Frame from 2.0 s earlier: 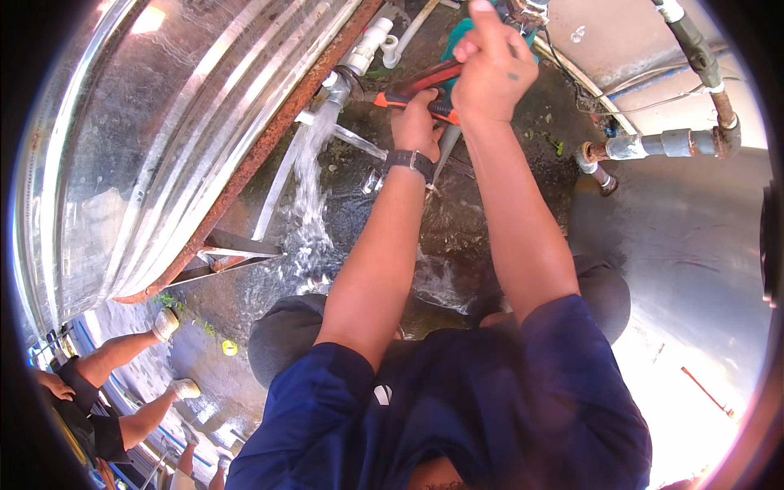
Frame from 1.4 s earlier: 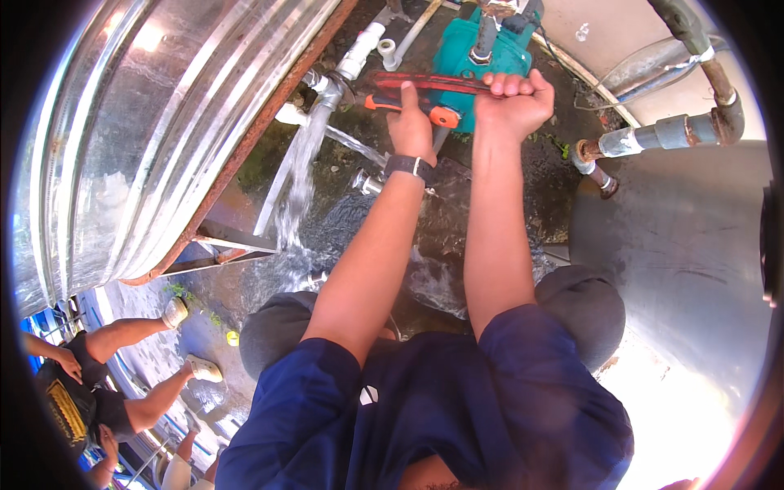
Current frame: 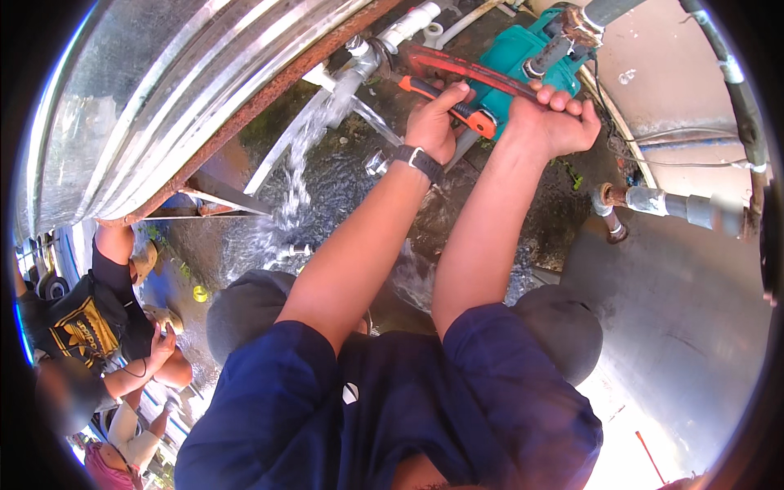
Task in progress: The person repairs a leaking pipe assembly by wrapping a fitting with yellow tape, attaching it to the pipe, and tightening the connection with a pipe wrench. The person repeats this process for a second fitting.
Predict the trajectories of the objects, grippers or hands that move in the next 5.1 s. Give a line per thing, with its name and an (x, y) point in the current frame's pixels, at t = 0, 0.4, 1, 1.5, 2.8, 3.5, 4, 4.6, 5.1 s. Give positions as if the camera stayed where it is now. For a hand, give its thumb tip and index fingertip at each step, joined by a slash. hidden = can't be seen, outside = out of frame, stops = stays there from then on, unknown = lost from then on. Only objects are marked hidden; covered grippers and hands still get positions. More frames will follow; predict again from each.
red pipe wrench: (468, 70) (466, 45) (424, 5) (472, 61) (468, 75) (474, 75) (477, 71) (485, 52) outside
orange and black adjustable wrench: (434, 93) (428, 93) (423, 90) (439, 99) (441, 104) (448, 101) (436, 97) (423, 94) (422, 91)
left hand: (462, 87)/(451, 79) (462, 90)/(444, 78) (466, 94)/(449, 90) (402, 57)/(412, 60) (410, 70)/(408, 66) (415, 68)/(413, 66) (406, 65)/(414, 66) (438, 91)/(440, 99) (452, 95)/(430, 103)
right hand: (595, 101)/(576, 111) (594, 47)/(575, 58) outside (603, 91)/(582, 101) (584, 116)/(566, 129) (592, 124)/(572, 135) (591, 99)/(576, 116) (586, 71)/(565, 82) outside

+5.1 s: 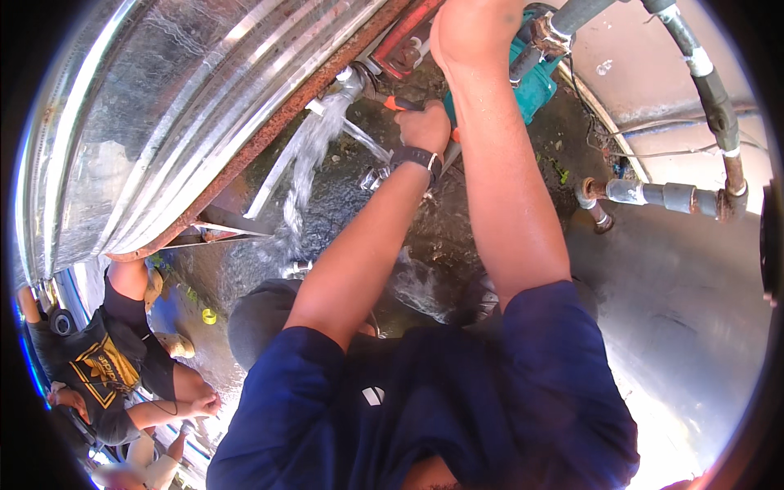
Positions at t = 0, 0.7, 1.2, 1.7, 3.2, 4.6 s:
red pipe wrench: (410, 24) (456, 86) (453, 89) (451, 77) (424, 39) (459, 76)
orange and black adjustable wrench: (407, 105) (419, 112) (422, 112) (418, 109) stops
left hand: (435, 106)/(415, 116) (392, 85)/(391, 76) (393, 84)/(389, 79) (391, 84)/(389, 80) (428, 95)/(429, 105) (395, 83)/(395, 79)
right hand: outside (561, 107)/(542, 122) (555, 114)/(542, 126) (555, 83)/(543, 98) outside (565, 72)/(544, 89)

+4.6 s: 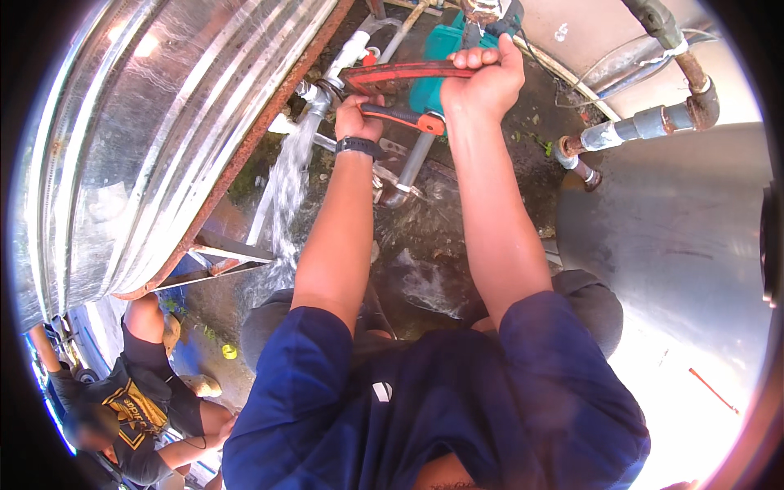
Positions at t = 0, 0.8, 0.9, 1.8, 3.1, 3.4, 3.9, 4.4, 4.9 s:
red pipe wrench: (410, 70) (370, 44) (346, 53) (412, 88) (409, 97) (410, 87) (398, 63) (410, 82) (401, 66)
left hand: (362, 94)/(362, 90) (412, 105)/(420, 115) (408, 103)/(420, 113) (362, 94)/(361, 88) stops
right hand: (509, 39)/(491, 60) outside outside (514, 91)/(504, 108) (518, 120)/(503, 131) (522, 96)/(509, 106) (502, 27)/(489, 48) (520, 84)/(509, 105) (509, 31)/(501, 55)

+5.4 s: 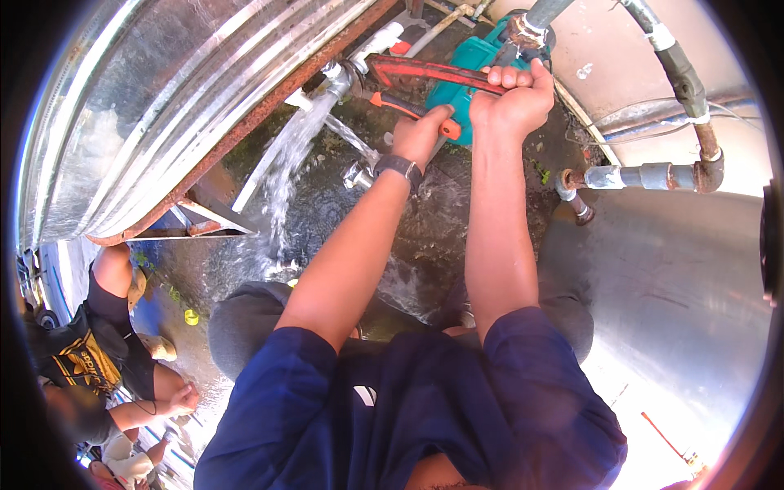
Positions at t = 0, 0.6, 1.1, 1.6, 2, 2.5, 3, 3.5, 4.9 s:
red pipe wrench: (435, 71) (380, 42) (419, 50) (432, 92) (436, 85) (440, 74) (438, 79) (435, 66) (434, 88)
left hand: (447, 108)/(444, 116) (446, 113)/(442, 126) (377, 75)/(385, 78) (381, 86)/(380, 75) (383, 85)/(379, 83) (380, 78)/(376, 78) (436, 102)/(433, 112) (442, 113)/(444, 124) (378, 85)/(374, 79)
right hand: (539, 65)/(526, 84) outside (519, 5)/(503, 24) (533, 125)/(518, 138) (545, 109)/(526, 123) (540, 75)/(526, 91) (526, 80)/(515, 101) (517, 44)/(508, 68) (531, 114)/(519, 128)

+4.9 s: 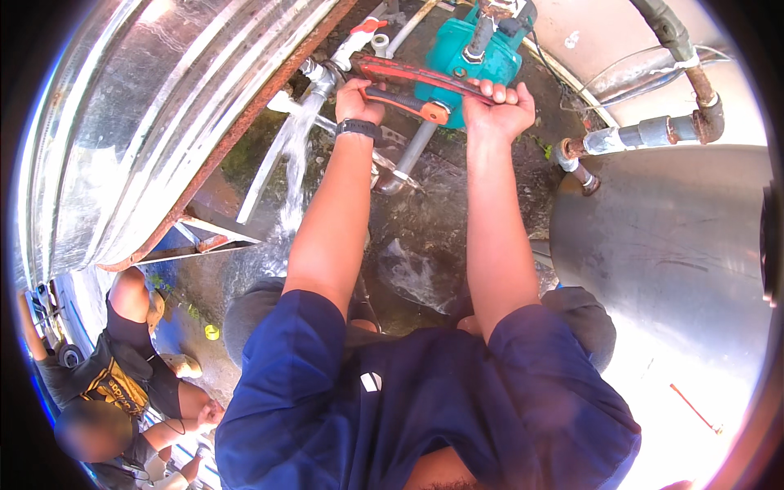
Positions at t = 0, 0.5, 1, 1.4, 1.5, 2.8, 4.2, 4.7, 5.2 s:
red pipe wrench: (419, 75) (422, 68) (424, 71) (418, 61) (417, 59) hidden (461, 57) (610, 143) (513, 200)
orange and black adjustable wrench: (392, 99) (395, 98) (389, 97) (387, 99) (387, 98) (390, 98) (396, 98) (378, 83) (381, 68)
left hand: (365, 80)/(360, 75) (367, 78)/(362, 78) (424, 92)/(425, 101) (427, 96)/(430, 106) (427, 96)/(430, 109) (430, 95)/(435, 104) (319, 54)/(351, 69) (322, 52)/(345, 55) (316, 47)/(347, 43)
right hand: (521, 88)/(511, 103) (522, 69)/(514, 88) (521, 68)/(512, 89) (524, 51)/(513, 65) (522, 42)/(513, 58) unknown

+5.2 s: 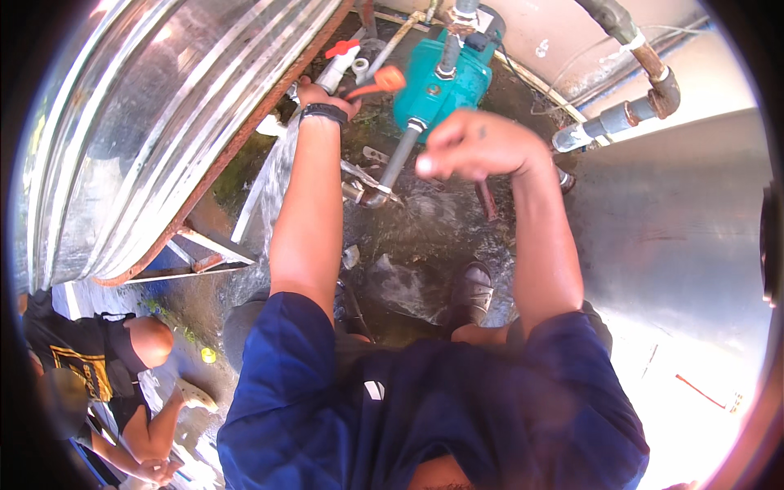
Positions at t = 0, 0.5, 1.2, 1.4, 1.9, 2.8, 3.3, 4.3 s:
red pipe wrench: (486, 198) (446, 218) (422, 244) stops
orange and black adjustable wrench: (361, 91) (378, 117) (384, 154) (388, 210) (321, 298) (322, 276) (308, 314) (308, 314)
yellow thread tape roll: hidden hidden (305, 310) (305, 310) (305, 310) (305, 310) (309, 307) (289, 277)
small metal fitting with white ends: (287, 293) (287, 293) (287, 293) (287, 293) (287, 293) (287, 293) (291, 290) (282, 272)
left hand: (301, 73)/(330, 69) (300, 75)/(327, 88) (345, 87)/(359, 92) (379, 184)/(377, 161) (370, 293)/(360, 277) (360, 282)/(363, 262) (292, 295)/(291, 278) (303, 264)/(309, 264)
right hand: (421, 175)/(442, 182) (432, 293)/(423, 287) (435, 239)/(434, 226) (419, 234)/(420, 224) (401, 246)/(408, 234) (343, 242)/(350, 232) (328, 314)/(322, 308) (317, 279)/(309, 266)

